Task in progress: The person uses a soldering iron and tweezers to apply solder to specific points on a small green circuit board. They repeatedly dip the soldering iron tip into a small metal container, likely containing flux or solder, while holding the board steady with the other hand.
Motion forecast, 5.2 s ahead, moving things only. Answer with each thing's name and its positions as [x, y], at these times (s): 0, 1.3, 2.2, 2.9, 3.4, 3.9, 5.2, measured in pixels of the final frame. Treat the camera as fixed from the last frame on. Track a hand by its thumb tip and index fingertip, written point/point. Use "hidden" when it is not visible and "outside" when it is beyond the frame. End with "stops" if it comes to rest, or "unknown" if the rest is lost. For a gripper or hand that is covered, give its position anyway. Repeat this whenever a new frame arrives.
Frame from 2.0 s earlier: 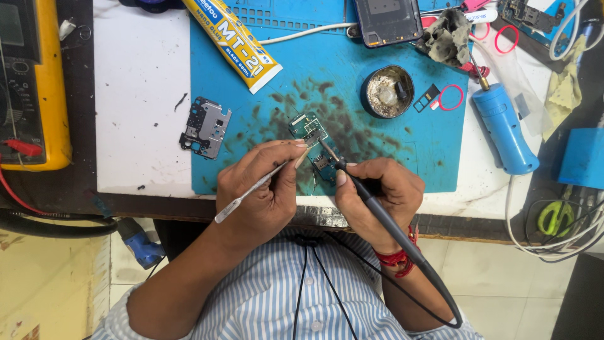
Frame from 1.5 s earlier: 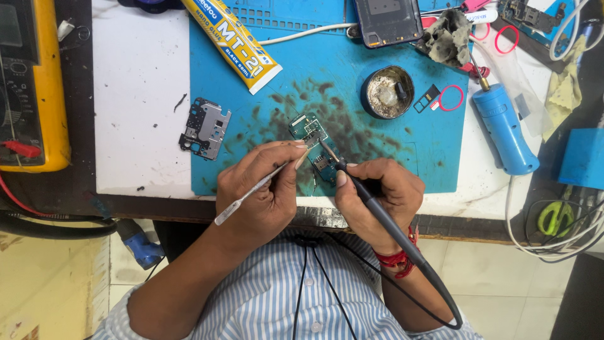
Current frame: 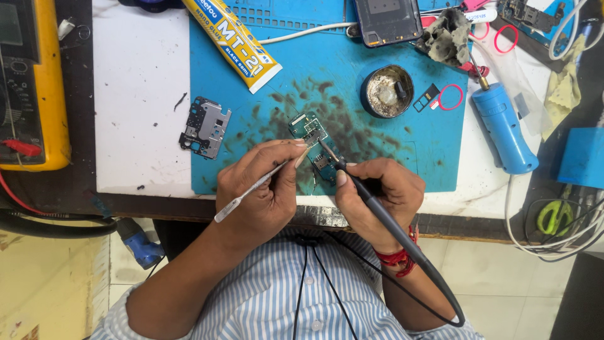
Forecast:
black soldering iron: [379, 210] [378, 209] [379, 210] [348, 194] [358, 190] [351, 191] [388, 208]
slim metal tweezer-like tool: [262, 180] [262, 181] [262, 180] [224, 181] [251, 160] [266, 170] [252, 177]
left hand: [296, 156]/[299, 146] [297, 156]/[298, 147] [296, 156]/[297, 148] [267, 160]/[260, 147] [289, 162]/[289, 154] [296, 175]/[294, 172] [293, 157]/[294, 149]
right hand: [343, 173]/[354, 170] [343, 171]/[354, 170] [345, 170]/[355, 169] [333, 176]/[335, 145] [349, 159]/[350, 139] [342, 159]/[338, 139] [361, 166]/[372, 160]

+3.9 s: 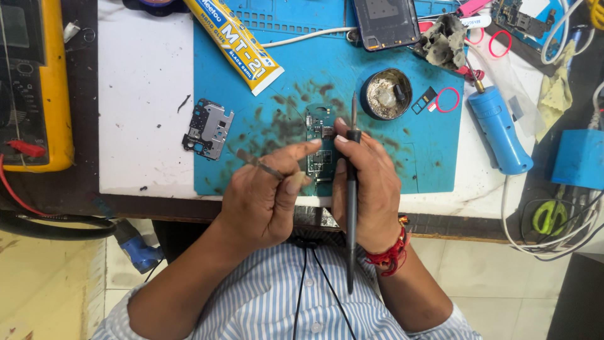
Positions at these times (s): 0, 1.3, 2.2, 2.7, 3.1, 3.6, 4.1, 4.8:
black soldering iron: [352, 189] [388, 206] [355, 188] [383, 196] [396, 208] [391, 205] stops
slim metal tweezer-like tool: [267, 169] [254, 176] [244, 177] [254, 173] stops
left hand: [297, 174]/[295, 171] [295, 156]/[296, 148] [281, 154]/[284, 145] [294, 154]/[295, 148] stops
right hand: [342, 158]/[339, 137] [361, 165]/[372, 159] [327, 166]/[348, 137] [361, 166]/[371, 155] [367, 170]/[367, 176] [357, 165]/[362, 174] stops

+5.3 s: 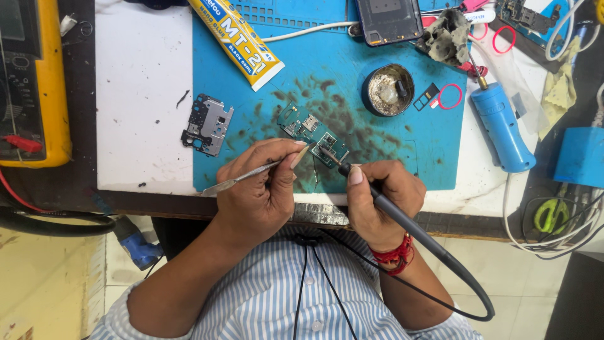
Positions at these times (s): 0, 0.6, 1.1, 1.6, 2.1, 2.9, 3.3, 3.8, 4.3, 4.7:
black soldering iron: [391, 209] [390, 209] [390, 190] [402, 202] [409, 197] [401, 197] stops
right hand: [358, 166]/[362, 173] [357, 166]/[362, 174] [359, 161]/[375, 150] [361, 166]/[367, 164] [363, 163]/[369, 165] [353, 163]/[360, 166] stops

